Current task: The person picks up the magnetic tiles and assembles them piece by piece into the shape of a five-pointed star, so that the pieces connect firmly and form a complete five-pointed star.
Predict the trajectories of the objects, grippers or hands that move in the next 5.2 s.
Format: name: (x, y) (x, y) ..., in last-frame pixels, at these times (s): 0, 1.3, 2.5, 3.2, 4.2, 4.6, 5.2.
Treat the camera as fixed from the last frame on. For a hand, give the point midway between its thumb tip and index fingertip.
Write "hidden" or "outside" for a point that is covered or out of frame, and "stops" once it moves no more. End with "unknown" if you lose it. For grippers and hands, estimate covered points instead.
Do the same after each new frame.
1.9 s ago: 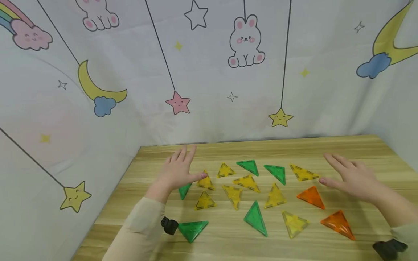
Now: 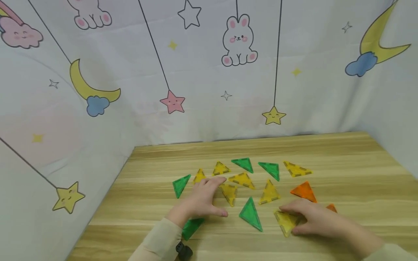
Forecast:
yellow triangular magnetic tile: (286, 221) (281, 226) (282, 228) (280, 228) (281, 228) (280, 226) (276, 223)
orange triangular magnetic tile: (332, 208) (329, 215) (297, 218) (294, 221) (296, 222) (296, 221) (292, 224)
orange triangular magnetic tile: (304, 191) (304, 191) (304, 191) (304, 191) (317, 205) (323, 213) (320, 214)
left hand: (224, 193) (261, 220) (272, 226) (269, 226) (272, 221) (271, 218) (267, 217)
right hand: (280, 218) (315, 210) (293, 213) (291, 204) (311, 202) (316, 208) (312, 211)

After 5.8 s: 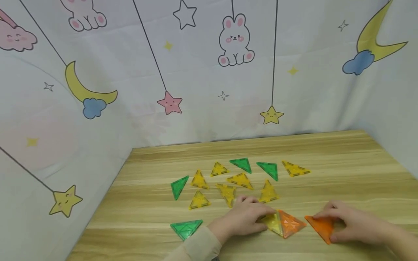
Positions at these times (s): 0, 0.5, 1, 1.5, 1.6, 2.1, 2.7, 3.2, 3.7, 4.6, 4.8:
yellow triangular magnetic tile: (274, 223) (273, 220) (272, 218) (271, 217) (271, 217) (273, 217) (272, 217) (283, 216) stops
orange triangular magnetic tile: (290, 224) (289, 223) (287, 220) (286, 219) (286, 219) (288, 217) (287, 218) (298, 218) stops
orange triangular magnetic tile: (323, 227) (320, 236) (311, 234) (308, 235) (307, 234) (302, 230) (302, 230) (315, 231) (315, 232) (313, 228) (313, 228)
left hand: (268, 218) (267, 214) (268, 215) (266, 213) (266, 213) (265, 214) (252, 211) (224, 203) (200, 196) stops
right hand: (315, 224) (313, 232) (302, 229) (302, 224) (302, 224) (295, 220) (281, 220) (292, 218) (286, 213) (292, 216) (292, 216)

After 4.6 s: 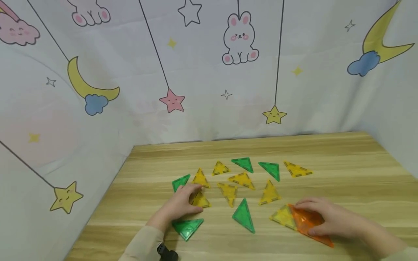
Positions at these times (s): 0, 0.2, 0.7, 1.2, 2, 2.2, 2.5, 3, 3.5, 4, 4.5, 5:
orange triangular magnetic tile: (300, 217) (300, 217) (300, 217) (300, 217) (300, 217) (300, 217) (300, 217) (300, 217) (300, 217) (300, 217) (298, 222) (299, 227)
orange triangular magnetic tile: (315, 228) (315, 228) (315, 228) (315, 228) (315, 228) (315, 228) (315, 228) (315, 228) (315, 228) (315, 228) (314, 240) (309, 249)
yellow triangular magnetic tile: (201, 200) (201, 201) (200, 202) (200, 202) (202, 203) (202, 203) (202, 203) (204, 200) (218, 198) (243, 214) (262, 223) (267, 226)
green triangular magnetic tile: (244, 215) (244, 215) (244, 215) (244, 215) (244, 215) (244, 215) (244, 215) (244, 215) (244, 215) (244, 215) (244, 210) (245, 203)
left hand: (200, 195) (199, 196) (199, 197) (198, 198) (201, 199) (201, 200) (201, 199) (203, 195) (215, 194) (241, 207) (259, 213) (264, 215)
right hand: (294, 217) (294, 217) (295, 217) (295, 217) (293, 216) (293, 216) (293, 216) (294, 216) (293, 218) (293, 219) (291, 221) (297, 225)

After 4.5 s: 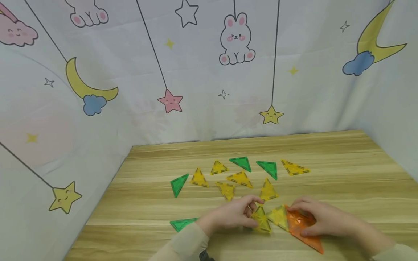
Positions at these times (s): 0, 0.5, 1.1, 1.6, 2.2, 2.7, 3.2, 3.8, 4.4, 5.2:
orange triangular magnetic tile: (310, 237) (305, 245) stops
yellow triangular magnetic tile: (260, 220) (264, 223) (268, 225) stops
green triangular magnetic tile: (242, 208) (242, 200) (240, 200) (230, 209) stops
left hand: (256, 211) (262, 213) (263, 215) (261, 216) (247, 214) (225, 189) (218, 176) (216, 165) stops
right hand: (288, 219) (293, 223) stops

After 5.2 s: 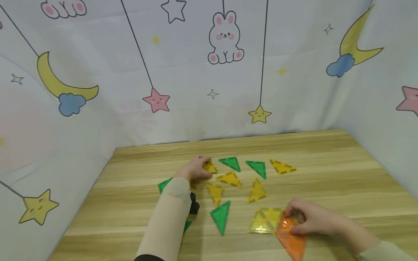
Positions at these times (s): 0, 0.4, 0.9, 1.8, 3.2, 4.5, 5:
yellow triangular magnetic tile: (209, 168) (209, 169) (209, 169) (207, 168) (205, 160) (233, 213) (232, 222)
left hand: (208, 165) (208, 167) (206, 167) (205, 166) (203, 158) (232, 204) (230, 214)

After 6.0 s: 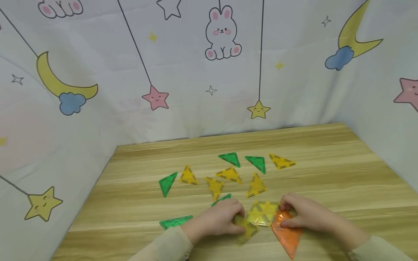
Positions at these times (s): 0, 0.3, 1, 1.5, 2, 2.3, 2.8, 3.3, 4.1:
yellow triangular magnetic tile: (269, 210) (269, 210) (267, 211) (259, 211) (259, 211) (258, 211) (258, 211) (257, 211) (284, 199)
orange triangular magnetic tile: (281, 219) (282, 219) (280, 220) (274, 219) (274, 218) (273, 218) (273, 218) (273, 219) (299, 206)
orange triangular magnetic tile: (289, 238) (288, 238) (287, 239) (281, 238) (280, 237) (279, 237) (280, 237) (281, 238) (311, 224)
yellow triangular magnetic tile: (257, 216) (258, 216) (256, 216) (249, 218) (248, 218) (247, 219) (248, 218) (247, 219) (275, 205)
yellow triangular magnetic tile: (246, 231) (245, 233) (257, 236) (250, 238) (249, 238) (249, 238) (250, 238) (251, 239) (280, 222)
left hand: (240, 223) (240, 227) (249, 229) (240, 224) (235, 221) (235, 221) (233, 219) (224, 214) (212, 210)
right hand: (276, 216) (276, 215) (273, 216) (268, 217) (275, 221) (274, 222) (269, 216) (260, 217) (287, 205)

